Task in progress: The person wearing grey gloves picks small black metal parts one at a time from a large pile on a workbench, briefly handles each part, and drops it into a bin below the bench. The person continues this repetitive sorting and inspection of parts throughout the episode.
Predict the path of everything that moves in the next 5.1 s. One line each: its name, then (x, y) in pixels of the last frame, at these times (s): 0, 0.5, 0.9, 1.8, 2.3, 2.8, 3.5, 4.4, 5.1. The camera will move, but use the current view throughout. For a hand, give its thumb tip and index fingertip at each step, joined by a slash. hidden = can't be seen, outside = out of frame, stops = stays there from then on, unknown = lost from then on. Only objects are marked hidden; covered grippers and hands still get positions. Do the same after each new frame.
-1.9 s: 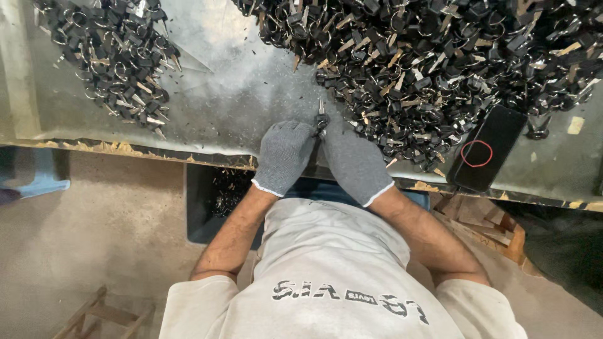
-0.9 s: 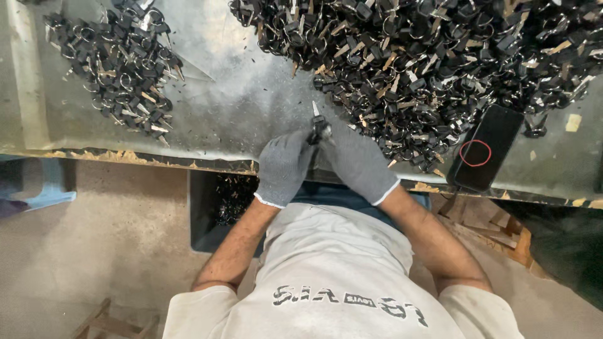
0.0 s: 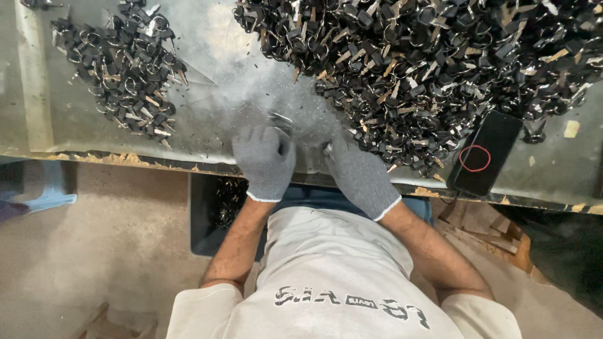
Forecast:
black-headed keys on a ring: (281, 124) (182, 74) stops
black-headed keys on a ring: hidden (325, 131) (330, 143) (325, 133) (328, 129) (325, 129) (326, 130) (322, 141) (323, 135)
left hand: (292, 137)/(284, 137) (313, 139)/(320, 123) (318, 149)/(334, 135) (311, 152)/(310, 135) (313, 152)/(315, 140) (313, 150)/(313, 136) (312, 152)/(314, 138) (315, 149)/(307, 143) (315, 151)/(316, 145)
right hand: (326, 158)/(338, 126) (331, 166)/(342, 131) (331, 176)/(340, 162) (325, 160)/(337, 124) (333, 152)/(339, 144) (326, 154)/(331, 138) (332, 153)/(342, 126) (325, 173)/(331, 141) (335, 152)/(343, 121)

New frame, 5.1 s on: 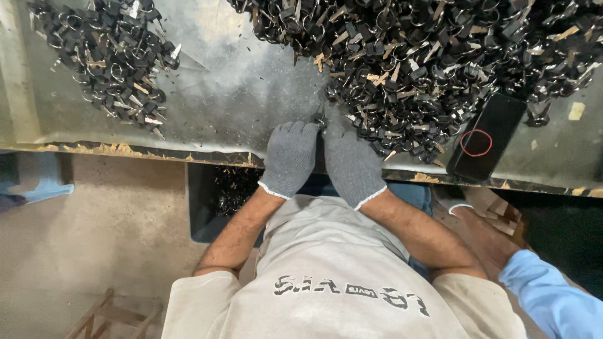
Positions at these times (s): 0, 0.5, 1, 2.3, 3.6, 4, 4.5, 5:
black-headed keys on a ring: (320, 121) (323, 121) (314, 113) (324, 127) (168, 82) stops
black-headed keys with silver blade: hidden hidden hidden hidden (302, 85) (295, 63) stops
left hand: (313, 137)/(313, 131) (311, 138)/(313, 128) (303, 142)/(313, 115) (315, 141)/(304, 140) (305, 117)/(298, 98) (289, 80)/(283, 56) (311, 134)/(308, 116) (309, 140)/(311, 130)
right hand: (333, 138)/(341, 106) (330, 139)/(340, 107) (328, 143)/(334, 123) (335, 148)/(340, 123) (327, 156)/(335, 146) (326, 155)/(335, 146) (327, 151)/(339, 130) (332, 138)/(337, 131)

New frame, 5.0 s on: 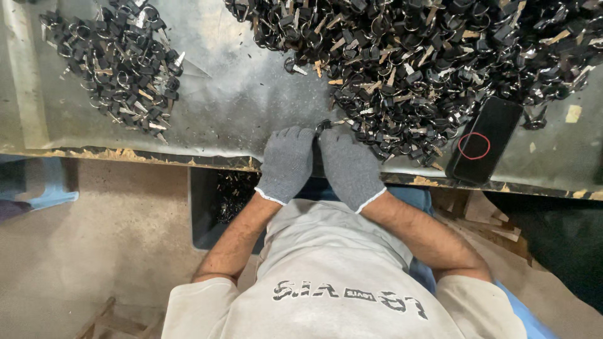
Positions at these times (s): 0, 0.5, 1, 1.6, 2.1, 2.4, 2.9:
left hand: (309, 145)/(311, 135) (305, 143)/(308, 133) (307, 143)/(308, 132) (309, 141)/(309, 127) (308, 146)/(312, 134) (309, 142)/(310, 133) (311, 145)/(309, 123)
right hand: (332, 142)/(337, 136) (334, 143)/(337, 135) (337, 147)/(339, 135) (323, 149)/(332, 131) (331, 142)/(335, 136) (328, 146)/(334, 131) (326, 148)/(335, 121)

